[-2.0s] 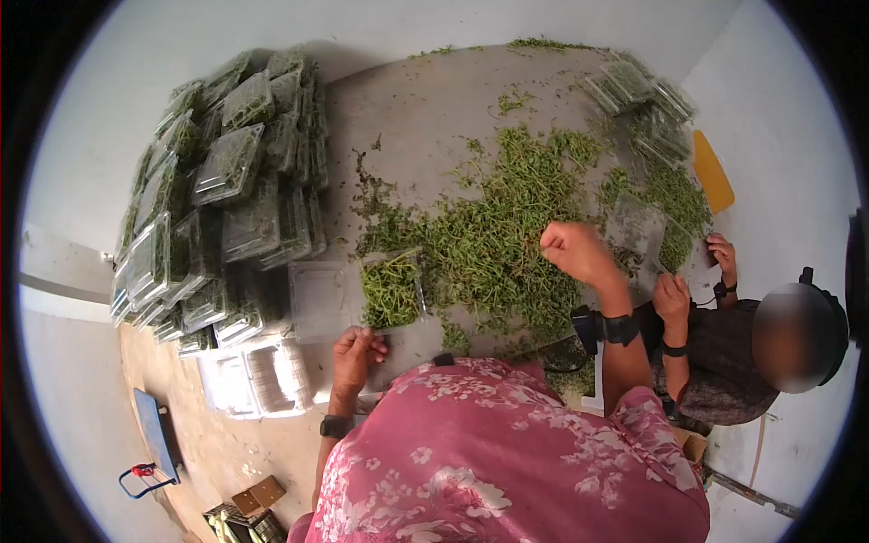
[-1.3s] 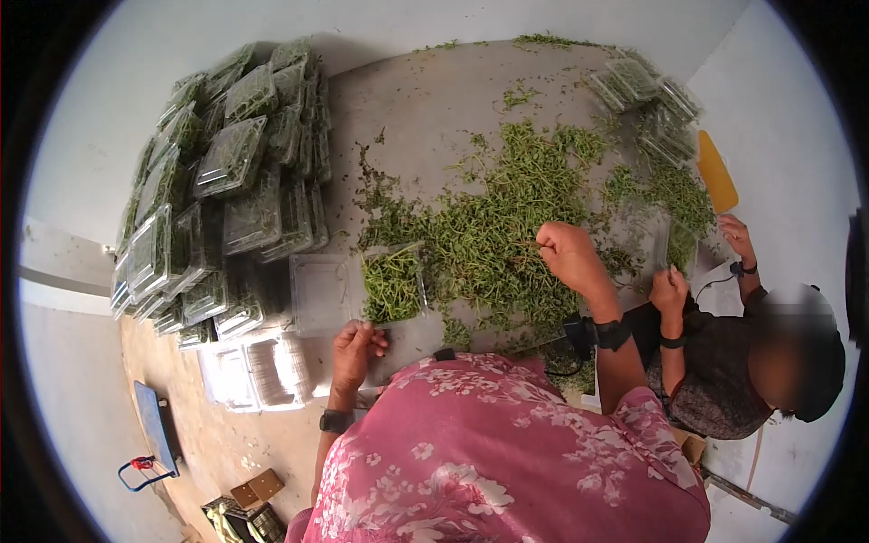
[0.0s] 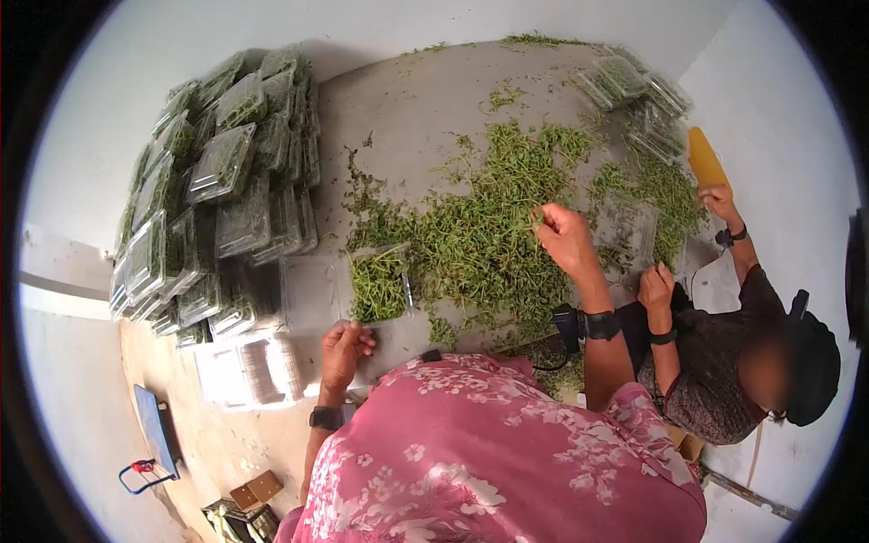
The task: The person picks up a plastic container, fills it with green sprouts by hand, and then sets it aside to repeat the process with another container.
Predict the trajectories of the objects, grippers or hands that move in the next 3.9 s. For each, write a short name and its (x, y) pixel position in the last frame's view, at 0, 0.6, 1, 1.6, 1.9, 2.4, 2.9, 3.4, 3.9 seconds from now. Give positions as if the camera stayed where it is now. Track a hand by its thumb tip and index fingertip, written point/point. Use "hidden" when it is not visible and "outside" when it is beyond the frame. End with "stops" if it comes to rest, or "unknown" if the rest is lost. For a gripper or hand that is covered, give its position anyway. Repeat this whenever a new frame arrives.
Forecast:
clear plastic clamshell container: (368, 288) (368, 288) (365, 287) (360, 288) (358, 289) (350, 291) stops
handful of green sprouts: hidden hidden (514, 249) (461, 261) (378, 279) (373, 288) (356, 290) stops
left hand: (354, 322)/(361, 332) (353, 323)/(359, 331) (351, 324)/(358, 331) (335, 317)/(352, 323) (343, 321)/(355, 326) (346, 322)/(358, 327) (345, 324)/(358, 328) (347, 323)/(359, 327) (330, 316)/(341, 311)
right hand: (539, 227)/(542, 220) (523, 253)/(513, 236) (517, 251)/(514, 242) (459, 257)/(461, 248) (376, 271)/(380, 268) (367, 283)/(375, 275) (352, 292)/(364, 275) (366, 285)/(361, 282) (374, 296)/(369, 299)

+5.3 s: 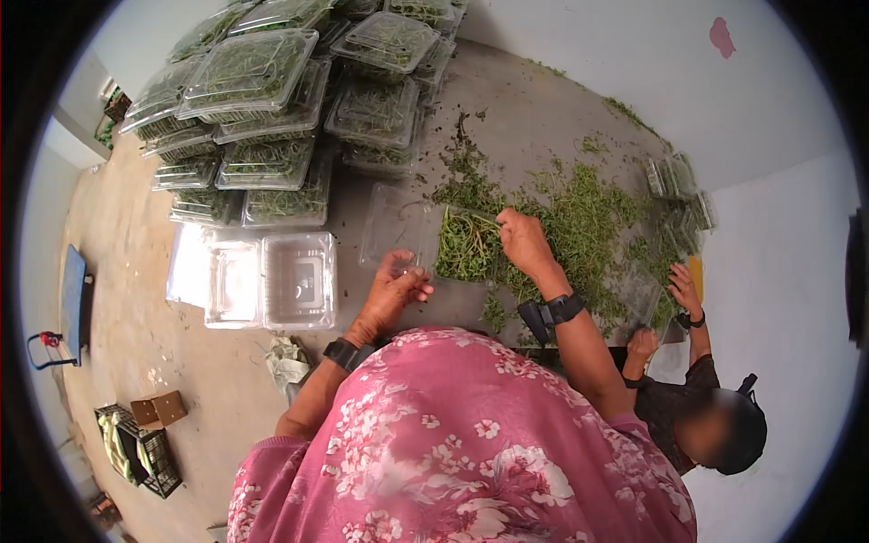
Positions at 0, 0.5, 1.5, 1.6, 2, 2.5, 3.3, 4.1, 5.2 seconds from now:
clear plastic clamshell container: (448, 240) (449, 241) (475, 245) (476, 244) (476, 256) (459, 291) (459, 296) (486, 253) outside
left hand: (419, 271)/(412, 256) (424, 274)/(417, 260) (442, 284)/(456, 254) (443, 283)/(457, 254) (449, 288)/(458, 267) (440, 247)/(433, 253) (436, 256)/(431, 257) (431, 245)/(428, 238) (246, 336)/(249, 333)
right hand: (500, 229)/(498, 217) (485, 255)/(492, 252) (522, 236)/(517, 239) (517, 245)/(515, 242) (503, 266)/(503, 248) (483, 279)/(475, 262) (494, 273)/(490, 280) (533, 236)/(529, 242) outside/(425, 4)

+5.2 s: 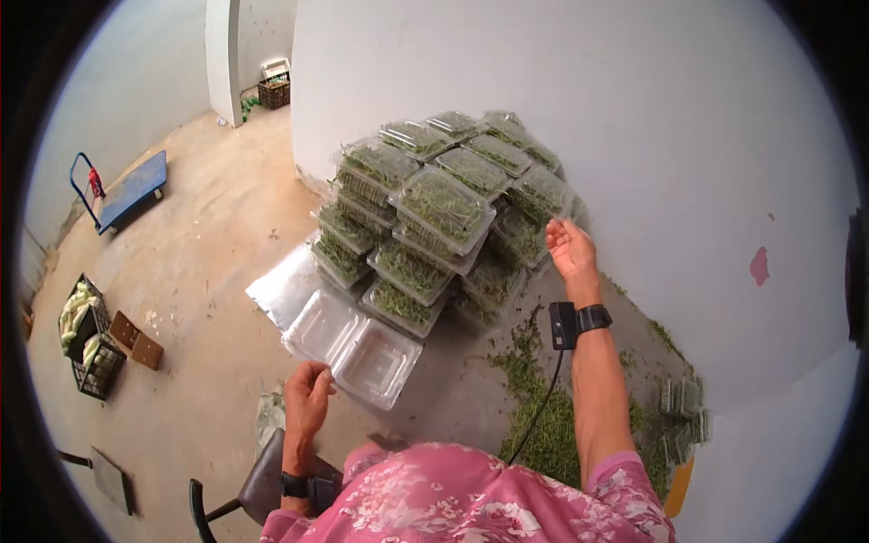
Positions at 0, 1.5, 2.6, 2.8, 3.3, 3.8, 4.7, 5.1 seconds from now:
clear plastic clamshell container: hidden (355, 344) (362, 348) (363, 350) (365, 352) (365, 354) (453, 373) (494, 409)
left hand: (328, 373)/(330, 372) (401, 391)/(390, 389) (397, 388)/(390, 389) (402, 390)/(398, 380) (402, 384)/(400, 379) (397, 381)/(397, 378) (442, 381)/(445, 379) (489, 418)/(488, 414)
right hand: (566, 220)/(560, 219) (425, 387)/(417, 374) (424, 394)/(412, 377) (424, 394)/(414, 377) (429, 391)/(421, 373) (423, 398)/(410, 386) (467, 392)/(462, 382) (531, 417)/(531, 411)

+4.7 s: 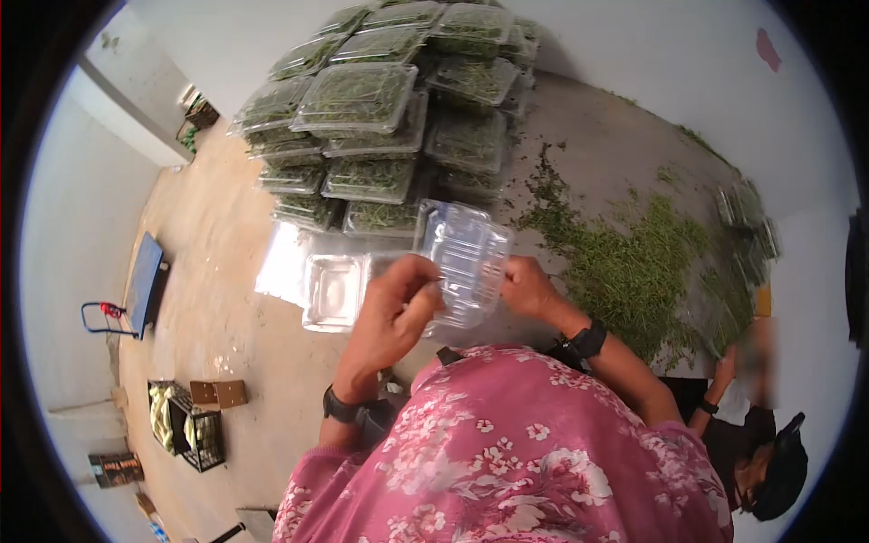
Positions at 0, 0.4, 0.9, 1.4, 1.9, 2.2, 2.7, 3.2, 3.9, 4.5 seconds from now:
clear plastic clamshell container: (459, 265) (526, 286) (551, 315) (559, 266) (536, 276) (522, 274) stops
handful of green sprouts: hidden hidden hidden hidden hidden hidden (645, 282) (646, 264) (546, 280) (546, 280)
left hand: (433, 287)/(438, 282) (522, 302)/(521, 296) (552, 328)/(551, 318) (534, 291)/(536, 303) (515, 289)/(514, 279) (511, 288)/(509, 277) (519, 298)/(511, 287) (517, 296)/(510, 280) (516, 300)/(506, 280) (520, 305)/(508, 282)
right hand: (494, 276)/(485, 266) (575, 280)/(575, 270) (562, 297)/(561, 291) (613, 283)/(608, 276) (595, 274)/(600, 263) (654, 285)/(657, 268) (656, 285)/(653, 267) (652, 265)/(655, 249) (584, 276)/(583, 269) (614, 256)/(616, 246)

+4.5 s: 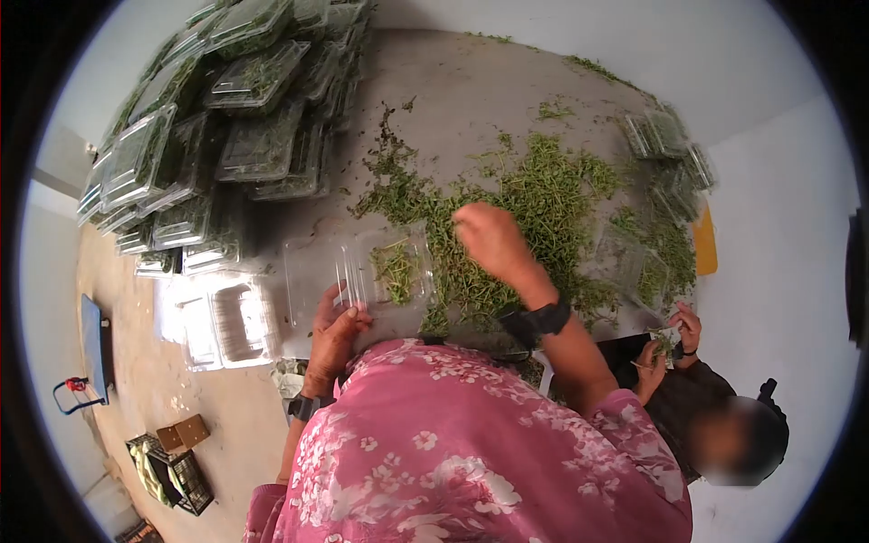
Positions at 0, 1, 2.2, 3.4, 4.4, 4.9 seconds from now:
handful of green sprouts: hidden (564, 223) (384, 267) (384, 271) (390, 262) hidden
right hand: (460, 229)/(461, 215) (563, 222)/(567, 221) (409, 258)/(416, 247) (410, 271)/(400, 268) (401, 293)/(396, 290) (389, 255)/(388, 252)

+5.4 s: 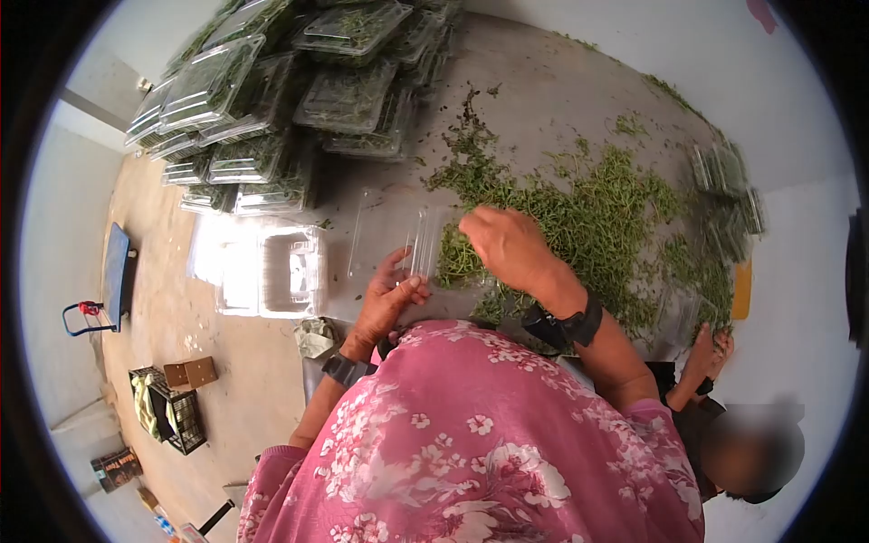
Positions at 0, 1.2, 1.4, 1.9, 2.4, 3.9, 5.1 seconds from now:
handful of green sprouts: hidden hidden hidden (584, 266) (588, 265) (464, 258) (461, 254)
right hand: (475, 238)/(474, 235) (583, 271)/(575, 259) (599, 258)/(598, 251) (583, 279)/(594, 262) (601, 272)/(603, 258) (487, 279)/(474, 264) (622, 224)/(622, 217)

